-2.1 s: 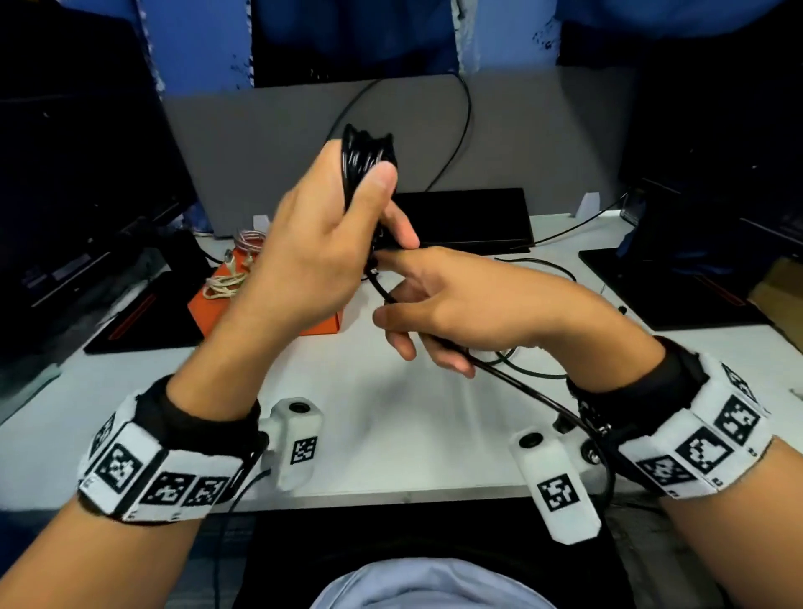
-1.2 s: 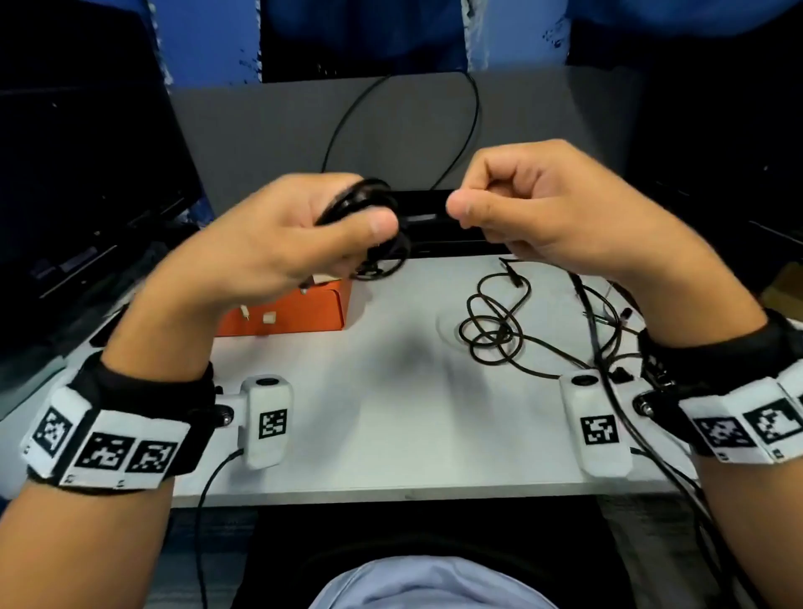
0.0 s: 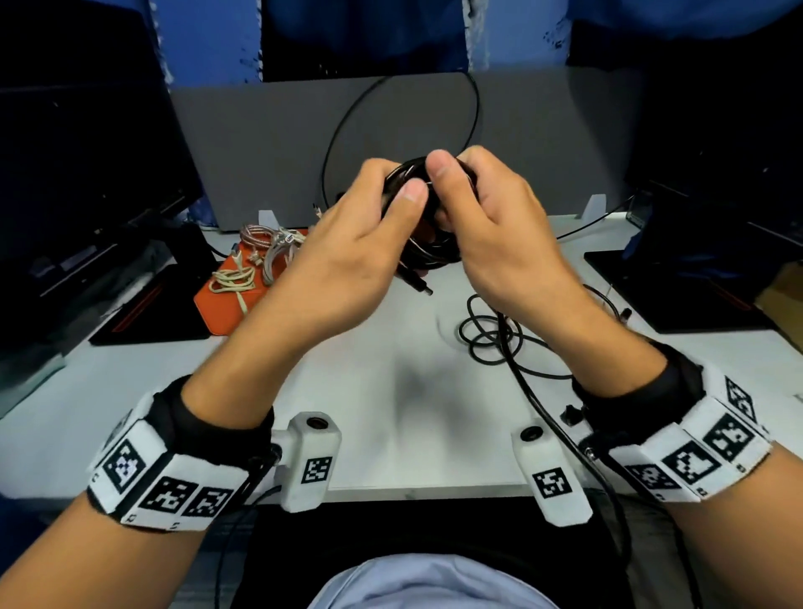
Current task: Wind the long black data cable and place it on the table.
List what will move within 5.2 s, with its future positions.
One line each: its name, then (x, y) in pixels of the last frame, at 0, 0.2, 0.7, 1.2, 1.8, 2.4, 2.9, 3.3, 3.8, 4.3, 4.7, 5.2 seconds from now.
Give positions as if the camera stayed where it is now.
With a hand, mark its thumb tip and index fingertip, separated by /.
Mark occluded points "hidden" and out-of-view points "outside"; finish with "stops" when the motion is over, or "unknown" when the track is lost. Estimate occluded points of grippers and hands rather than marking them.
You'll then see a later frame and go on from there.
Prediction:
long black data cable: (428, 211) (429, 220) (426, 237) (369, 182) (381, 206) (402, 231) (407, 233) (409, 249) (347, 199) (386, 252) (382, 242) (378, 221)
left hand: (417, 184)/(425, 197) (414, 196)/(419, 213) (417, 183)/(453, 197) (338, 132)/(353, 119) (414, 190)/(433, 207) (383, 161)/(419, 143) (392, 172)/(440, 147) (402, 172)/(461, 143) (308, 136)/(325, 125) (402, 187)/(430, 221) (387, 180)/(434, 160) (373, 145)/(434, 128)
right hand: (432, 155)/(445, 209) (431, 152)/(439, 186) (429, 153)/(433, 181) (419, 204)/(397, 186) (405, 257)/(426, 278) (407, 191)/(407, 149) (407, 173)/(409, 203) (409, 174)/(401, 211) (392, 263)/(375, 184) (401, 258)/(408, 251) (394, 220)/(397, 188) (434, 186)/(425, 203)

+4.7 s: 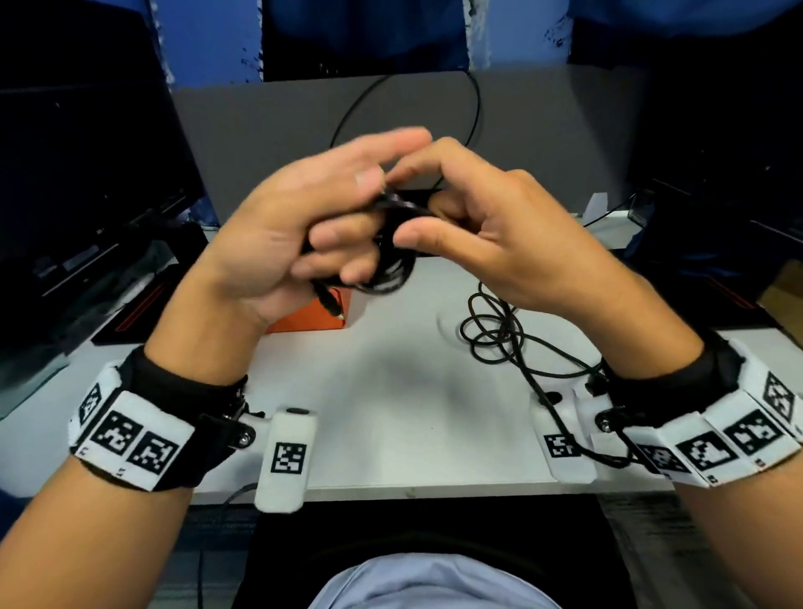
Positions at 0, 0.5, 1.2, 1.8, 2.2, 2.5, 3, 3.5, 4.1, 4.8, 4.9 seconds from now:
long black data cable: (383, 241) (378, 221) (360, 192) (362, 199) (353, 179) (301, 160) (387, 223) (375, 228) (389, 233) (396, 221) (397, 220)
left hand: (387, 179)/(435, 159) (373, 144)/(434, 127) (391, 160)/(403, 184) (346, 133)/(387, 103) (321, 96)/(355, 71) (238, 103)/(265, 100) (421, 212)/(434, 229) (371, 158)/(403, 142) (375, 153)/(400, 145) (373, 135)/(415, 123) (379, 144)/(422, 130)
right hand: (394, 219)/(397, 187) (434, 185)/(426, 202) (405, 273)/(398, 283) (422, 207)/(432, 219) (425, 180)/(432, 212) (406, 312)/(409, 316) (379, 309)/(402, 338) (430, 186)/(441, 221) (398, 176)/(382, 226) (399, 152)/(398, 201) (398, 151)/(399, 198)

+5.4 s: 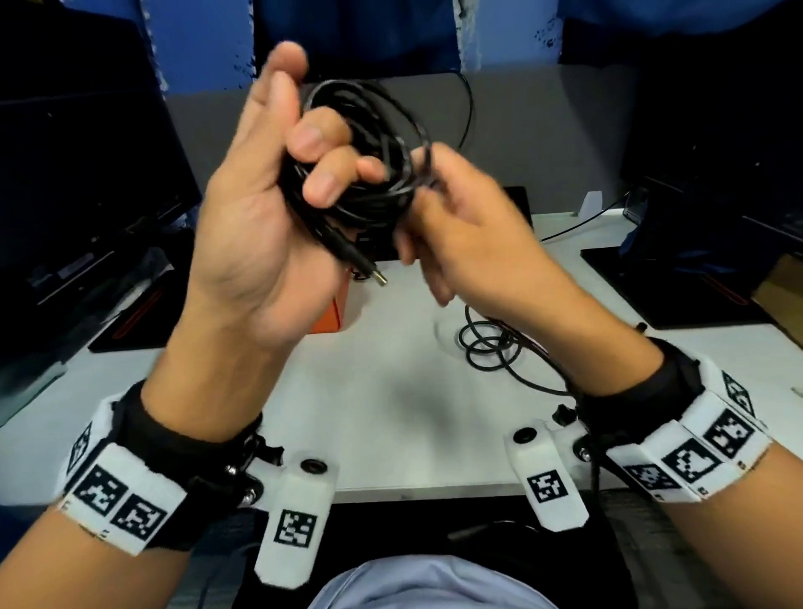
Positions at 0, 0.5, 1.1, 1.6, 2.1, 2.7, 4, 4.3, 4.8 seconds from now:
long black data cable: (358, 157) (387, 256) (394, 255) (398, 230) (410, 244) (441, 242) (460, 207) (442, 231) (430, 235)
left hand: (301, 99)/(328, 77) (403, 206)/(409, 233) (384, 193)/(423, 153) (384, 152)/(419, 169) (397, 170)/(431, 194) (450, 268)/(428, 192) (352, 224)/(359, 249) (371, 206)/(397, 241) (423, 227)/(424, 233)
right hand: (403, 182)/(389, 199) (401, 237)/(430, 245) (369, 209)/(373, 186) (388, 180)/(411, 222) (401, 175)/(417, 227) (413, 172)/(437, 194) (439, 162)/(437, 167) (416, 194)/(415, 187) (405, 188)/(419, 181)

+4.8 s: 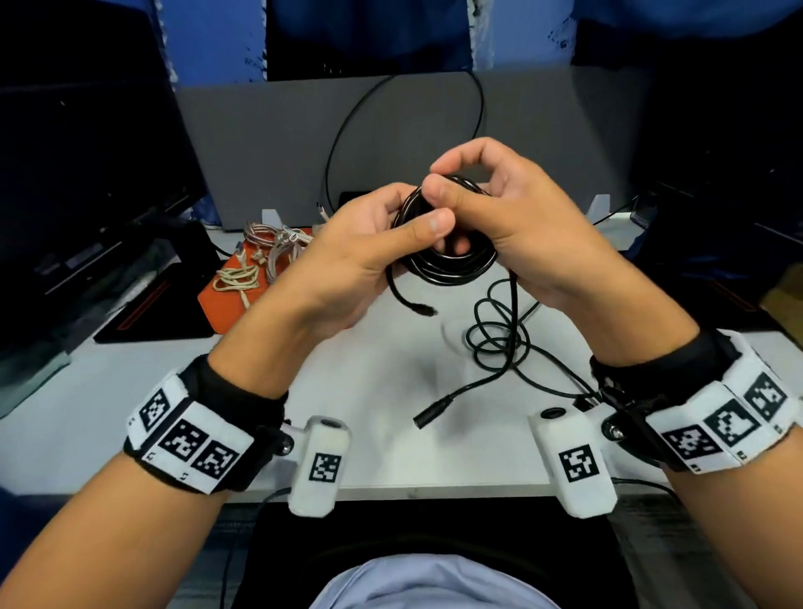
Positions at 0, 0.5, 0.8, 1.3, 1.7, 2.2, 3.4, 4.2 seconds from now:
long black data cable: (447, 234) (431, 231) (425, 237) (415, 215) (364, 196) (368, 201) (388, 264) (408, 228)
left hand: (440, 226)/(440, 231) (421, 189)/(449, 158) (403, 160)/(465, 144) (385, 152)/(421, 129) (341, 136)/(363, 112) (418, 223)/(428, 228) (408, 202)/(448, 188) (414, 184)/(420, 169)
right hand: (424, 185)/(437, 179) (420, 159)/(422, 174) (412, 160)/(424, 176) (452, 140)/(422, 191) (384, 281)/(374, 277) (402, 313)/(411, 320) (378, 225)/(370, 235) (405, 220)/(422, 231)

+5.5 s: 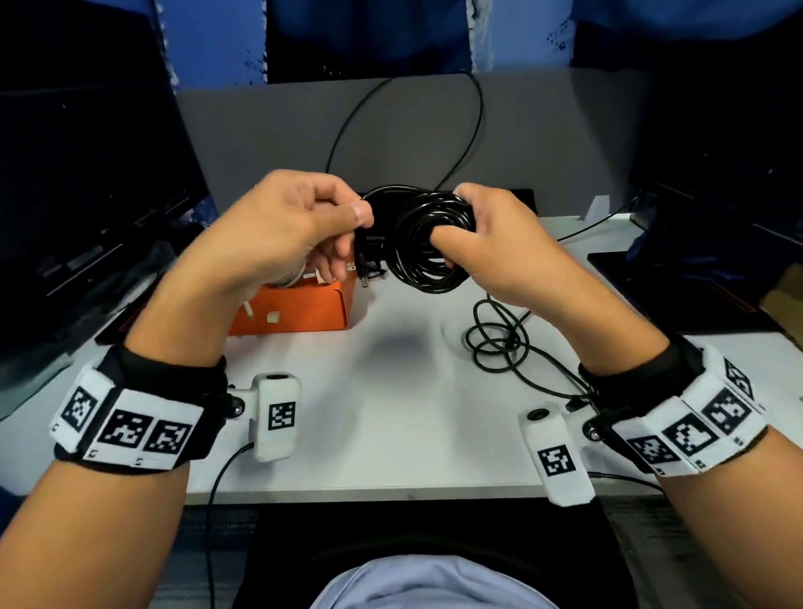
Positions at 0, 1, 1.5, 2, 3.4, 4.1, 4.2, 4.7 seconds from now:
long black data cable: (427, 240) (410, 249) (429, 230) (465, 209) (462, 190) (438, 219) (436, 219) (421, 215)
left hand: (366, 213)/(366, 233) (409, 248)/(406, 205) (433, 218)/(421, 218) (379, 200)/(442, 206) (427, 183)/(383, 241) (421, 186)/(424, 195) (419, 187)/(423, 193) (395, 184)/(421, 179)
right hand: (438, 232)/(443, 239) (424, 249)/(420, 251) (419, 209)/(442, 231) (453, 176)/(452, 203) (453, 141)/(464, 192) (423, 176)/(445, 213) (424, 172)/(440, 214) (490, 166)/(453, 183)

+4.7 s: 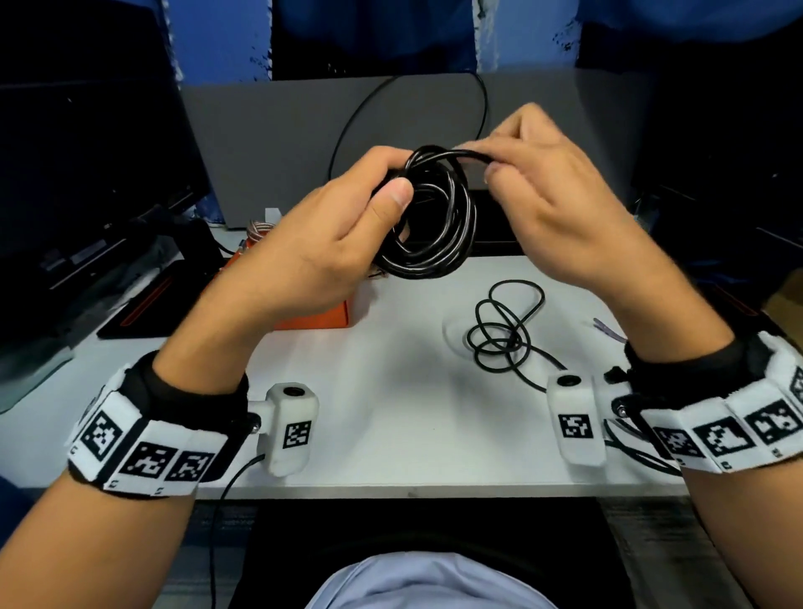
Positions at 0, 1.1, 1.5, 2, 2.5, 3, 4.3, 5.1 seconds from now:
long black data cable: (425, 213) (445, 195) (430, 218) (420, 216) (413, 219) (395, 230) (454, 206) (443, 224)
left hand: (400, 181)/(426, 177) (417, 170)/(425, 132) (416, 188)/(415, 149) (410, 189)/(400, 158) (402, 180)/(414, 168) (385, 181)/(379, 178) (459, 248)/(441, 153) (428, 219)/(430, 249)
right hand: (495, 166)/(457, 182) (441, 187)/(426, 177) (431, 191)/(400, 210) (413, 225)/(404, 230) (428, 211)/(412, 249) (398, 241)/(399, 207) (513, 116)/(503, 157) (483, 165)/(480, 190)

